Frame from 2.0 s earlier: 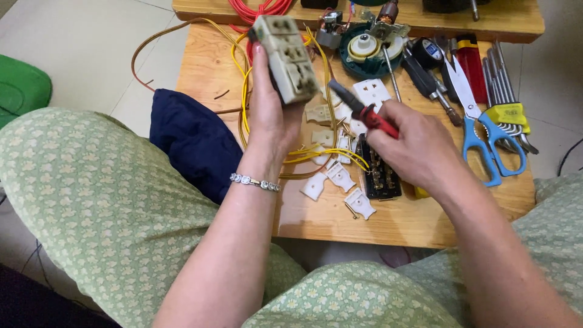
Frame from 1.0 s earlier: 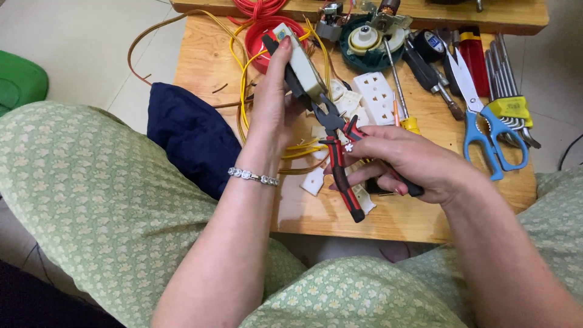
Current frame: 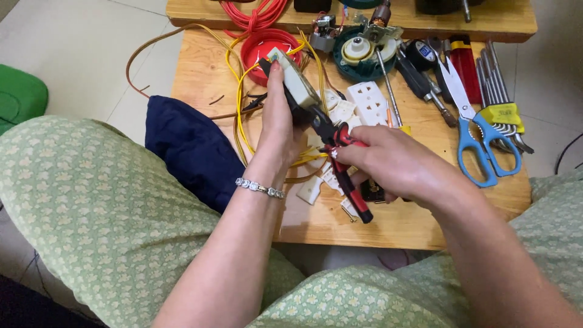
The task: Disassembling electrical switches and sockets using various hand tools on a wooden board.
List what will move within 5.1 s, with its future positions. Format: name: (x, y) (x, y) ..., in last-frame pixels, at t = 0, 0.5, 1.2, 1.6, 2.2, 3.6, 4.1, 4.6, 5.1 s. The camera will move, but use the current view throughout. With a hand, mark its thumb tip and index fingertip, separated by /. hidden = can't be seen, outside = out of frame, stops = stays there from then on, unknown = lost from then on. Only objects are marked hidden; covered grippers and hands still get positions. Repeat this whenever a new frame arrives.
cream and black triple socket block: (292, 84) (282, 86) (310, 95) (315, 95) (305, 75) (305, 61) (313, 66) (318, 64) (307, 57)
red and black pliers: (341, 148) (338, 136) (367, 143) (373, 140) (387, 122) (349, 136) (348, 140) (345, 143) (340, 135)
left hand: (272, 67)/(300, 71) (249, 80)/(289, 73) (302, 85)/(325, 90) (310, 89)/(336, 92) (300, 71)/(297, 70) (322, 75)/(291, 53) (314, 72)/(308, 50) (318, 76)/(308, 40) (307, 69)/(282, 34)
right hand: (344, 154)/(345, 166) (336, 143)/(344, 158) (371, 162)/(374, 162) (382, 158)/(386, 159) (383, 136)/(390, 139) (351, 142)/(353, 148) (360, 130)/(354, 135) (358, 129)/(344, 142) (368, 126)/(342, 127)

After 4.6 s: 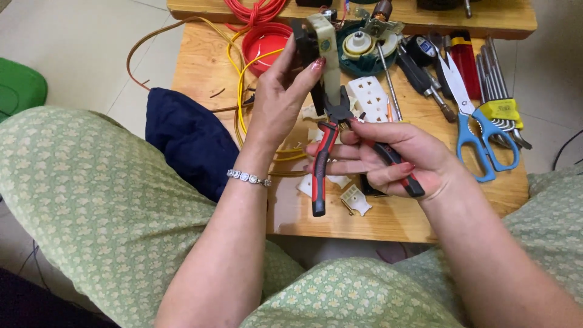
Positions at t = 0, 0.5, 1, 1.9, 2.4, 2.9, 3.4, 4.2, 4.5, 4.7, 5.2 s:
cream and black triple socket block: (320, 58) (308, 51) (315, 63) (304, 74) (302, 75) (300, 75) (298, 79) (291, 79) (289, 76) (285, 77) (300, 81)
red and black pliers: (346, 138) (341, 129) (339, 139) (328, 140) (332, 140) (337, 142) (339, 144) (324, 143) (324, 141) (326, 146) (332, 141)
left hand: (319, 70)/(309, 34) (308, 63)/(284, 28) (315, 71)/(302, 45) (306, 64)/(293, 67) (306, 64)/(286, 64) (304, 70)/(282, 66) (304, 77)/(281, 71) (279, 65)/(276, 73) (276, 62)/(276, 78) (272, 58)/(270, 78) (304, 65)/(289, 75)
right hand: (359, 124)/(345, 137) (370, 120)/(343, 121) (352, 126)/(331, 129) (345, 148)/(316, 141) (342, 147)/(315, 151) (351, 147)/(331, 150) (354, 149)/(338, 154) (335, 146)/(309, 153) (340, 145)/(313, 151) (345, 161)/(326, 160) (352, 156)/(334, 156)

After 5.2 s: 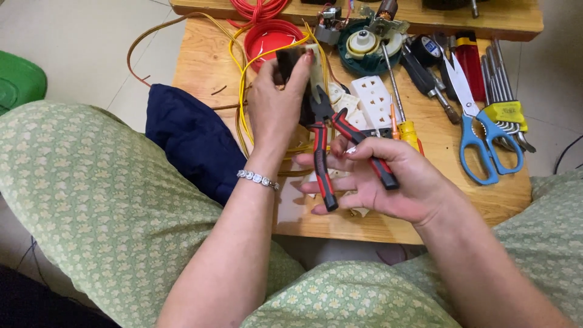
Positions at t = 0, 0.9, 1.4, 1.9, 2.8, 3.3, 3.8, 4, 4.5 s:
cream and black triple socket block: (302, 77) (297, 70) (307, 52) (316, 62) (331, 81) (338, 86) (342, 88) (343, 88) (346, 93)
red and black pliers: (335, 137) (323, 126) (353, 121) (383, 96) (371, 108) (372, 109) (377, 108) (380, 108) (385, 111)
left hand: (307, 60)/(291, 70) (302, 69)/(287, 81) (323, 66)/(296, 38) (339, 76)/(302, 37) (335, 107)/(341, 55) (343, 110)/(344, 58) (348, 109)/(344, 61) (349, 109)/(347, 60) (350, 112)/(348, 67)
right hand: (355, 153)/(337, 152) (330, 132)/(319, 122) (359, 147)/(343, 140) (392, 135)/(387, 129) (383, 143)/(390, 124) (392, 145)/(394, 133) (387, 135)/(392, 137) (391, 135)/(389, 144) (407, 139)/(395, 150)

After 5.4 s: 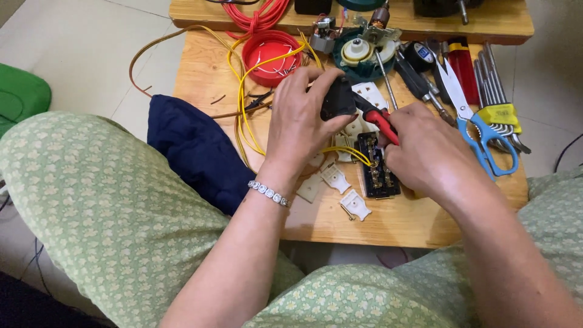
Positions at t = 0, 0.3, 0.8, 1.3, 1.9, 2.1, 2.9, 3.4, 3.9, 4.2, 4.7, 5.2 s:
cream and black triple socket block: (337, 98) (320, 88) (286, 86) (285, 80) (290, 85) (292, 89) (303, 96) (314, 95) stops
red and black pliers: (377, 118) (387, 108) (381, 122) (354, 135) (341, 140) (343, 143) (356, 153) (361, 151) (357, 152) (359, 150) (354, 155) (347, 160)
left hand: (347, 118)/(337, 73) (333, 105)/(313, 62) (250, 71)/(270, 73) (267, 69)/(283, 74) (268, 77)/(295, 75) (272, 78)/(301, 79) (290, 79)/(315, 92) (303, 83)/(331, 92) (300, 82)/(325, 89) (298, 74)/(318, 87) (304, 78)/(320, 94) (300, 72)/(319, 90)
right hand: (397, 149)/(390, 143) (400, 138)/(393, 147) (385, 147)/(380, 143) (366, 162)/(355, 157) (360, 165)/(349, 157) (363, 168)/(353, 162) (382, 179)/(369, 173) (387, 173)/(377, 165) (377, 173)/(367, 167) (380, 176)/(369, 168) (378, 182)/(362, 172) (369, 187)/(361, 176)

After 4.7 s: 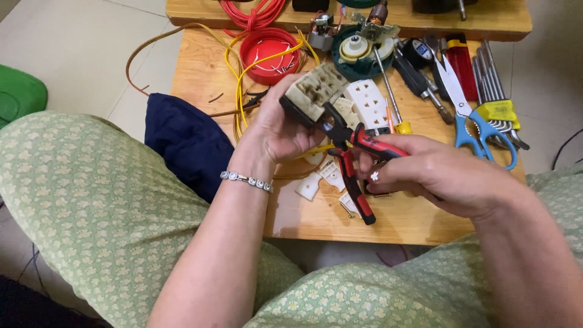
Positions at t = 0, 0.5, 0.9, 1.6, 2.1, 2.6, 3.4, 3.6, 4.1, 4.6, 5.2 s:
cream and black triple socket block: (313, 93) (312, 92) (300, 73) (310, 78) (304, 76) (291, 65) (294, 68) (293, 71) (314, 99) (316, 89) (326, 79)
red and black pliers: (354, 151) (347, 157) (342, 144) (349, 150) (345, 147) (343, 145) (365, 122) (368, 119) (373, 118) (379, 118) (371, 119)
left hand: (304, 74)/(320, 90) (300, 68)/(319, 86) (280, 60)/(312, 63) (293, 65)/(323, 71) (289, 64)/(320, 70) (264, 54)/(297, 52) (274, 65)/(310, 52) (256, 54)/(308, 60) (326, 101)/(299, 84) (322, 110)/(300, 76) (322, 106)/(319, 59)
right hand: (378, 179)/(362, 169) (369, 184)/(361, 173) (352, 174)/(329, 150) (363, 184)/(354, 172) (355, 178)/(333, 163) (344, 174)/(329, 164) (368, 162)/(358, 140) (364, 160)/(366, 142) (372, 156)/(367, 135) (376, 147)/(372, 134) (372, 151)/(368, 137)

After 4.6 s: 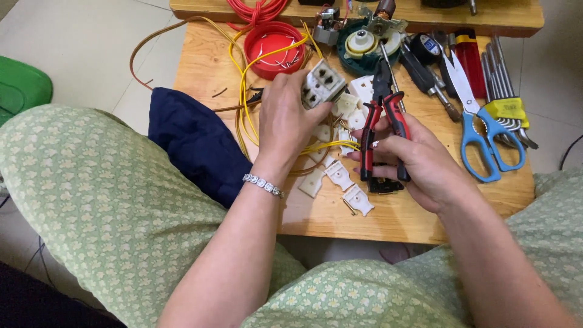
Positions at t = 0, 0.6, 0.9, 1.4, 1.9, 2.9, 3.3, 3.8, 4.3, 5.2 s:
cream and black triple socket block: (321, 85) (331, 75) (335, 74) (314, 67) (318, 57) (380, 108) (377, 108) (378, 108) (372, 105) (366, 99)
red and black pliers: (384, 115) (377, 115) (381, 117) (427, 98) (427, 117) hidden hidden hidden hidden (430, 127)
left hand: (326, 106)/(305, 72) (326, 103)/(324, 55) (326, 103)/(326, 53) (317, 65)/(305, 43) (303, 54)/(324, 50) (370, 96)/(380, 92) (365, 92)/(376, 111) (365, 88)/(351, 130) (332, 66)/(373, 81) (355, 69)/(395, 76)
right hand: (381, 144)/(377, 131) (377, 148)/(373, 134) (381, 145)/(374, 134) (426, 131)/(442, 123) (428, 122)/(447, 134) (399, 93)/(401, 98) (403, 94)/(402, 100) (403, 97)/(400, 95) (406, 91)/(386, 96) (398, 94)/(360, 113)

